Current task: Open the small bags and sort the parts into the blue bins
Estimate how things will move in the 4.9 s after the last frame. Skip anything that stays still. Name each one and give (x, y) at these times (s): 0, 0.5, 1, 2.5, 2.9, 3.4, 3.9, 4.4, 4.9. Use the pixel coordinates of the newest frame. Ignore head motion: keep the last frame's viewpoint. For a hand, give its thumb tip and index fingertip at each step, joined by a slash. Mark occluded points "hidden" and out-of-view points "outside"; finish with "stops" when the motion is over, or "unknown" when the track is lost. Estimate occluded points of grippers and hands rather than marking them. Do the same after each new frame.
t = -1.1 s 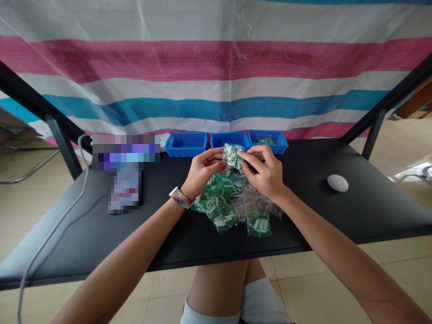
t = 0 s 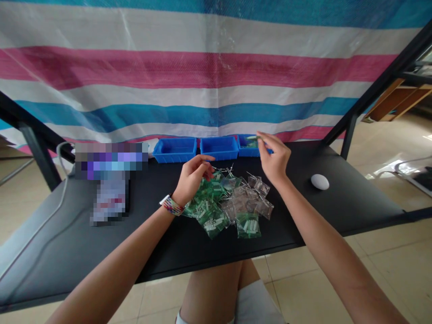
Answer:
small clear bag of metal parts: hidden hidden (234, 181) (218, 167) (218, 167) (218, 167) (220, 168) (220, 163) (175, 145)
left hand: (211, 163)/(215, 161) (211, 165)/(214, 164) (211, 165)/(213, 165) (224, 173)/(220, 174) (226, 173)/(220, 174) (213, 160)/(210, 178) (217, 166)/(217, 165) (221, 167)/(216, 164) (180, 145)/(175, 145)
right hand: (261, 141)/(253, 134) (248, 151)/(243, 149) (228, 185)/(228, 185) (221, 175)/(223, 165) (220, 174)/(225, 172) (222, 170)/(228, 172) (228, 165)/(224, 162) (225, 163)/(226, 153) (239, 151)/(237, 150)

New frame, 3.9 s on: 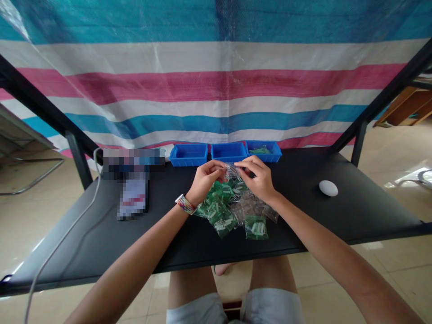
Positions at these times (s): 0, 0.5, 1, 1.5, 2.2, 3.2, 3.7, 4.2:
small clear bag of metal parts: (231, 171) (230, 167) (190, 150) (192, 152) (195, 155) stops
small clear bag of metal parts: hidden hidden hidden (261, 186) (251, 188) (235, 173) (234, 171) (234, 169)
left hand: (227, 169)/(227, 168) (231, 171)/(226, 168) (194, 150)/(189, 150) (216, 164)/(216, 159) (225, 175)/(228, 170) (234, 174)/(230, 176) (233, 170)/(226, 177) (229, 170)/(227, 169)
right hand: (237, 169)/(234, 166) (235, 166)/(236, 158) (248, 156)/(246, 154) (260, 199)/(254, 192) (249, 191)/(251, 188) (240, 174)/(243, 174) (238, 172)/(237, 172) (247, 167)/(239, 166)

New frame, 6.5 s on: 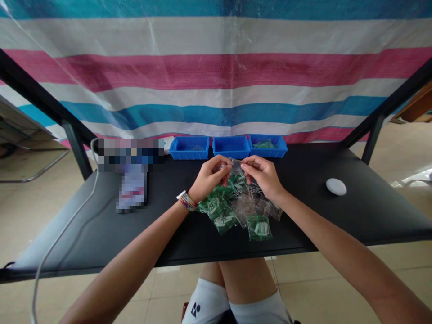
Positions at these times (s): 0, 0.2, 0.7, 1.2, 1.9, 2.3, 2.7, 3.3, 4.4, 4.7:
small clear bag of metal parts: (236, 163) (235, 164) (236, 160) (233, 160) (200, 145) stops
small clear bag of metal parts: hidden hidden hidden hidden hidden (236, 173) (238, 165) (240, 164) (236, 169) (236, 171)
left hand: (236, 166)/(231, 167) (234, 163)/(231, 168) (234, 164)/(231, 171) (236, 166)/(231, 170) (194, 142)/(196, 148) (225, 161)/(227, 153) (240, 167)/(242, 150) (240, 168)/(237, 165) (237, 176)/(231, 177) (236, 176)/(228, 181)
right hand: (241, 166)/(241, 167) (242, 165)/(240, 164) (242, 164)/(242, 163) (239, 169)/(238, 163) (239, 169)/(236, 170) (234, 173)/(233, 171) (235, 170)/(240, 168) (240, 168)/(244, 165) (240, 169)/(240, 170) (241, 170)/(239, 170)

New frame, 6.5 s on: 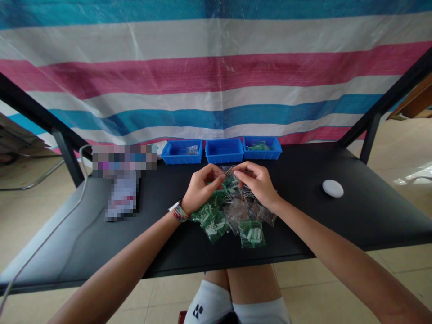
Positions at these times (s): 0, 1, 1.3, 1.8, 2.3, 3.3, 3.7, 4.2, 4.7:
small clear bag of metal parts: (228, 173) (228, 172) (230, 172) (227, 173) (227, 174) (179, 152) hidden hidden hidden
small green bag of parts: hidden hidden hidden hidden hidden (222, 186) (222, 186) (225, 189) (226, 176)
left hand: (229, 176)/(222, 179) (223, 173)/(223, 164) (228, 178)/(224, 178) (224, 172)/(221, 173) (223, 174)/(218, 167) (183, 153)/(179, 148) (199, 162)/(198, 162) (206, 166)/(206, 167) (213, 177)/(214, 177)
right hand: (232, 172)/(234, 173) (232, 175)/(233, 172) (234, 173)/(236, 159) (235, 173)/(233, 172) (238, 174)/(232, 169) (237, 177)/(232, 176) (222, 198)/(210, 192) (225, 195)/(217, 191) (234, 173)/(229, 174)

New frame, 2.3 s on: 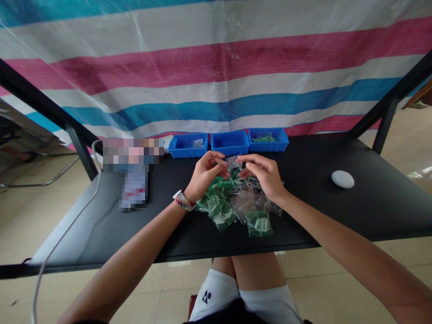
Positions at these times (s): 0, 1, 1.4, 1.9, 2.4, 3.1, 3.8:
small clear bag of metal parts: (233, 165) (185, 144) hidden hidden hidden hidden hidden
small green bag of parts: hidden (228, 177) (228, 177) (231, 180) (232, 167) (233, 164) (233, 163)
left hand: (229, 164)/(224, 158) (189, 145)/(184, 140) (204, 154)/(204, 154) (212, 158)/(211, 159) (219, 168)/(220, 169) (232, 170)/(224, 170) (236, 177)/(229, 169)
right hand: (244, 164)/(237, 160) (243, 168)/(238, 167) (228, 189)/(217, 183) (231, 186)/(223, 182) (240, 163)/(235, 165) (238, 163)/(237, 165) (233, 171)/(237, 167)

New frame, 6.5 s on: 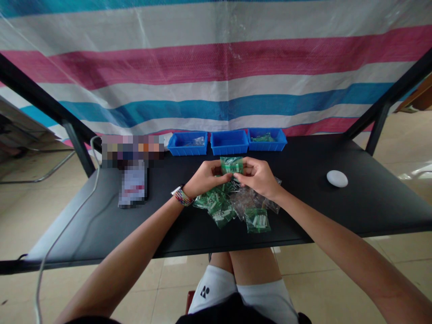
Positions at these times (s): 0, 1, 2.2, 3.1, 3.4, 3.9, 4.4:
small green bag of parts: (232, 166) (234, 167) (233, 161) (270, 137) stops
left hand: (236, 180)/(233, 174) (229, 160)/(225, 180) (235, 169)/(227, 168) (227, 162)/(227, 163) (228, 166)/(228, 167) (220, 163)/(221, 164) (222, 171)/(225, 170)
right hand: (231, 178)/(234, 169) (241, 166)/(238, 164) (234, 167)/(238, 166) (272, 141)/(280, 133) (255, 158)/(253, 159) (242, 170)/(239, 170) (246, 171)/(241, 167)

